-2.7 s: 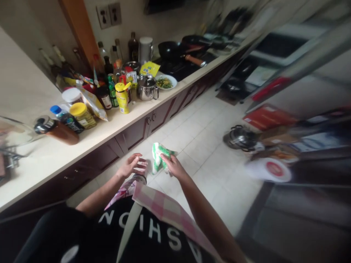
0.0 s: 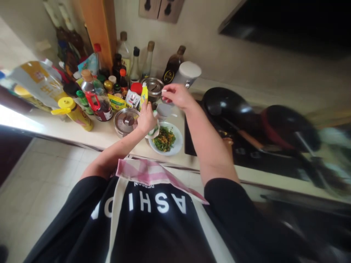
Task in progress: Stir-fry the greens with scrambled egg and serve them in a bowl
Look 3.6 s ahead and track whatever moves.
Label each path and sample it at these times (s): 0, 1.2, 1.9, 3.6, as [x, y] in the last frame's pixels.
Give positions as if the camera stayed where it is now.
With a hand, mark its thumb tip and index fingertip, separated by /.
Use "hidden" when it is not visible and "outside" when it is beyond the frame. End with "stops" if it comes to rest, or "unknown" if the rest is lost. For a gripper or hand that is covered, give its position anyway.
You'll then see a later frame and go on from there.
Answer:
green and white striped cloth: [154, 130] [114, 103] [107, 111] outside
yellow spouted seasoning pouch: [144, 96] [133, 95] [127, 106] [18, 0]
small white screw cap: [164, 91] [163, 71] [147, 85] hidden
left hand: [156, 115]/[153, 102] [105, 93]/[108, 84] [96, 105]/[101, 96] outside
right hand: [158, 94]/[160, 94] [158, 75]/[157, 72] [143, 87]/[146, 86] outside

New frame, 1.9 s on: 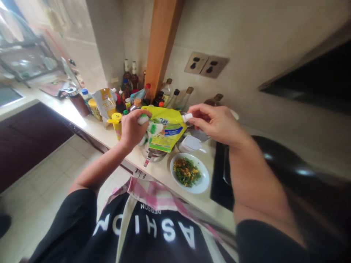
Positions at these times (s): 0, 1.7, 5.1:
green and white striped cloth: [150, 128] [67, 142] [238, 197]
yellow spouted seasoning pouch: [165, 128] [120, 57] hidden
left hand: [144, 121]/[150, 116] [63, 131]/[60, 127] [181, 177]/[178, 171]
right hand: [186, 118]/[187, 117] [124, 49]/[124, 45] [228, 208]/[225, 196]

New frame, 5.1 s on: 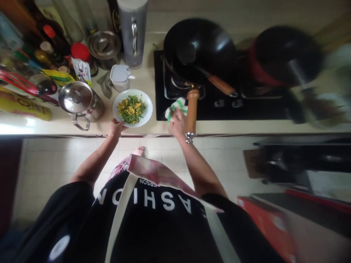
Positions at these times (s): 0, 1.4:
green and white striped cloth: [175, 109] [159, 128]
white bowl of greens and scrambled egg: [133, 108] [140, 124]
left hand: [126, 122]/[123, 118] [134, 141]/[126, 136]
right hand: [171, 122]/[168, 114] [154, 128]/[154, 130]

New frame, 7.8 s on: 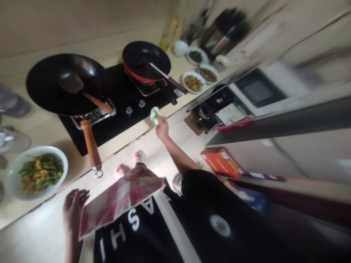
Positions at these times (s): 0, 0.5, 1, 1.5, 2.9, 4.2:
green and white striped cloth: [155, 115] [154, 97] [167, 95] [140, 139] [71, 145] hidden
white bowl of greens and scrambled egg: [37, 172] [37, 172] [37, 172] [37, 172] [37, 213] [50, 172]
right hand: [157, 125]/[154, 116] [157, 106]/[155, 99] [167, 103]/[165, 97] [145, 144]/[140, 147] [69, 159]/[64, 153] unknown

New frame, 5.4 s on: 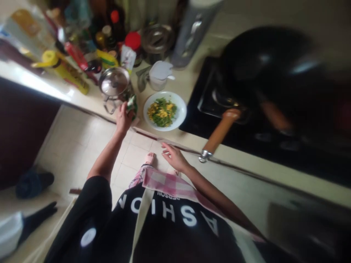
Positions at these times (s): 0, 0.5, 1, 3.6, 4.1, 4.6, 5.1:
green and white striped cloth: [132, 107] [140, 93] hidden hidden hidden hidden hidden
right hand: [163, 153]/[159, 144] [213, 188]/[209, 180] [274, 258]/[272, 247] outside outside outside outside

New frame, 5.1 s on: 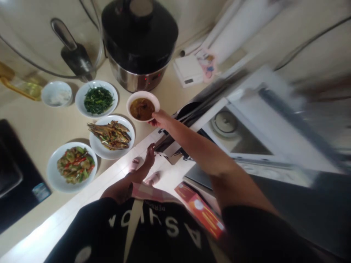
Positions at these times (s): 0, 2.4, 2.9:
microwave door: [189, 119] [181, 123] [175, 125]
left hand: [152, 147]/[153, 143] [161, 152]/[158, 153] [162, 152]/[159, 151]

